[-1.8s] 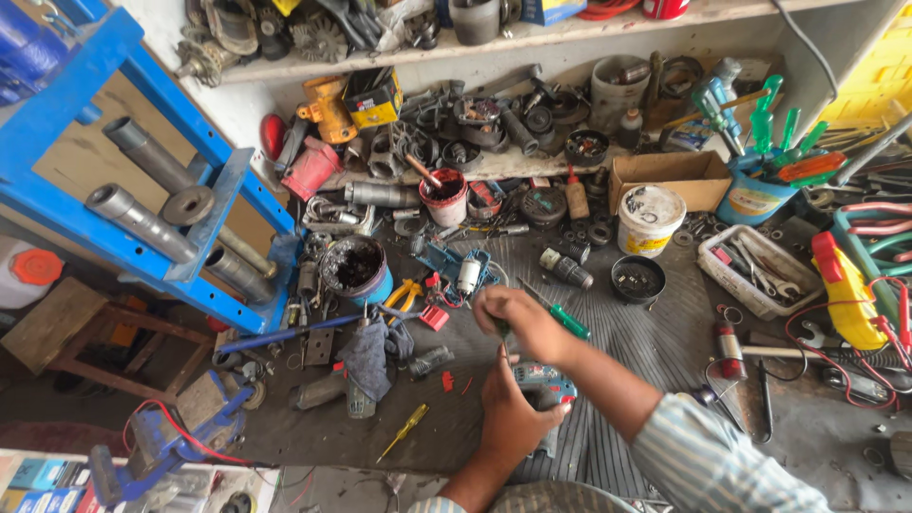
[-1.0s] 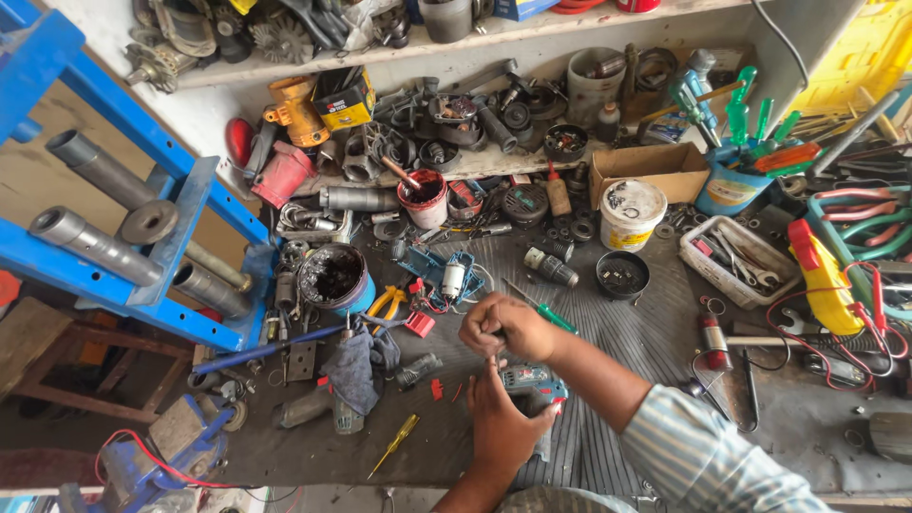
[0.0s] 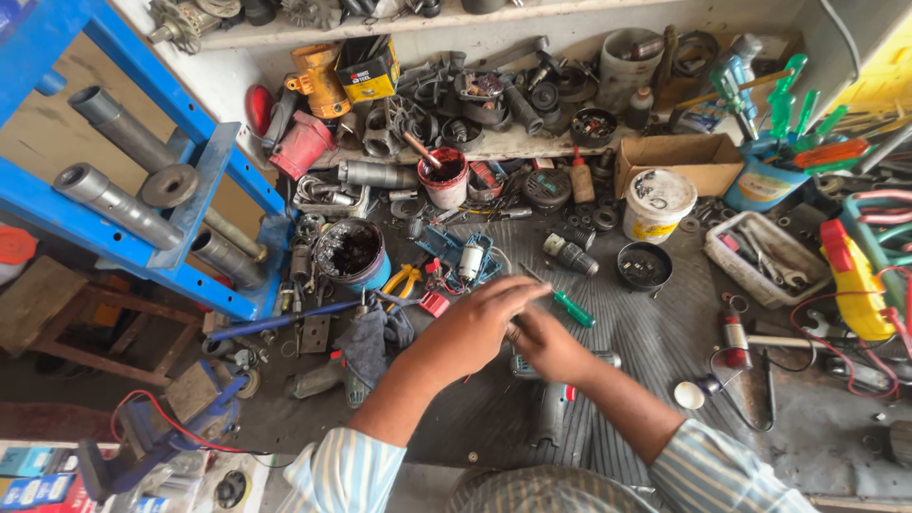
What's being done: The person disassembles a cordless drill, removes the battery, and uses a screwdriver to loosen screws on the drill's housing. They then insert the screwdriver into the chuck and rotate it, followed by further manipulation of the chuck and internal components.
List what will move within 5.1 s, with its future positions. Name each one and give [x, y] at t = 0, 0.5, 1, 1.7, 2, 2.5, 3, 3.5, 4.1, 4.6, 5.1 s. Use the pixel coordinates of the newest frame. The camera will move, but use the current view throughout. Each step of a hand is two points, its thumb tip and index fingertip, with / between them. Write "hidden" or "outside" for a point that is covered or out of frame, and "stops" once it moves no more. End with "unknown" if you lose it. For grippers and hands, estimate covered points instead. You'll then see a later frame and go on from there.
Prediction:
left hand: [506, 314]/[537, 281] [525, 312]/[536, 271] [517, 326]/[536, 280] [536, 319]/[533, 292] [522, 315]/[535, 289] [529, 305]/[543, 278] [520, 311]/[539, 277] [552, 321]/[554, 292] [534, 324]/[531, 281] [536, 395]/[511, 319] [534, 386]/[502, 315]
right hand: [501, 328]/[497, 306] [509, 329]/[513, 316] [511, 355]/[516, 342] [514, 355]/[519, 343] [509, 349]/[520, 348] [510, 349]/[517, 345] [508, 349]/[517, 346] [519, 349]/[525, 336] [543, 327]/[539, 311] [522, 312]/[512, 308] [524, 307]/[517, 316]

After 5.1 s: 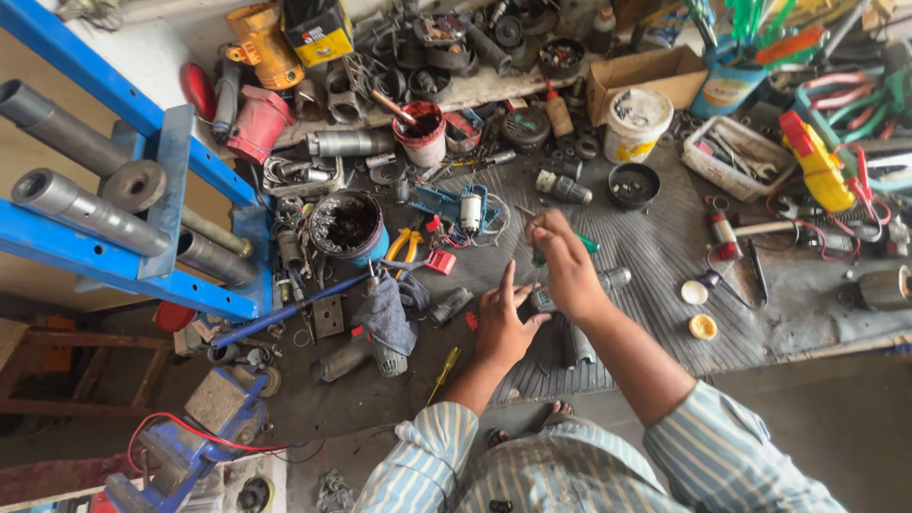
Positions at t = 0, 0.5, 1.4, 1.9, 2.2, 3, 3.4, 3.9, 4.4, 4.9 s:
long green-handled screwdriver: [539, 262] [527, 263] [524, 266] [521, 272] [529, 268] [560, 231] [592, 256] [593, 265] stops
left hand: [552, 315]/[511, 254] [550, 318]/[514, 260] [526, 282]/[522, 276] [527, 295]/[523, 283] [527, 302]/[523, 292] [529, 294]/[526, 300] [536, 289]/[533, 293] [551, 279]/[551, 268] [523, 292]/[525, 282] [514, 305]/[518, 295]
right hand: [542, 238]/[534, 249] [531, 247]/[523, 247] [522, 282]/[517, 269] [524, 286]/[518, 275] [532, 280]/[522, 269] [571, 243]/[566, 235] [593, 262]/[588, 245] [611, 221]/[607, 213] [635, 226]/[622, 218] [631, 217]/[619, 214]

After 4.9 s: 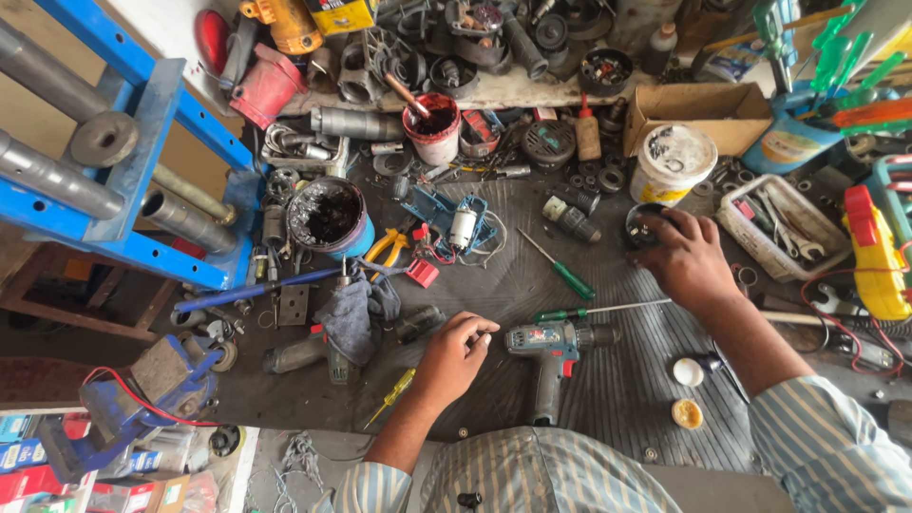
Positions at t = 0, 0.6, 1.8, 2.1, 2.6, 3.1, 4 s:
round black tin of screws: [648, 228] [651, 229] [653, 230] [648, 240] [632, 242] [633, 238] [617, 271]
left hand: [489, 338]/[495, 328] [507, 357]/[505, 338] [508, 361]/[521, 348] [508, 363]/[520, 350] [509, 363]/[518, 354] [507, 358]/[513, 349] [505, 361]/[507, 352]
right hand: [645, 267]/[633, 260] [655, 264]/[642, 257] [654, 264]/[657, 250] [662, 272]/[651, 260] [648, 274]/[666, 259] [643, 271]/[653, 243] [660, 264]/[660, 247]

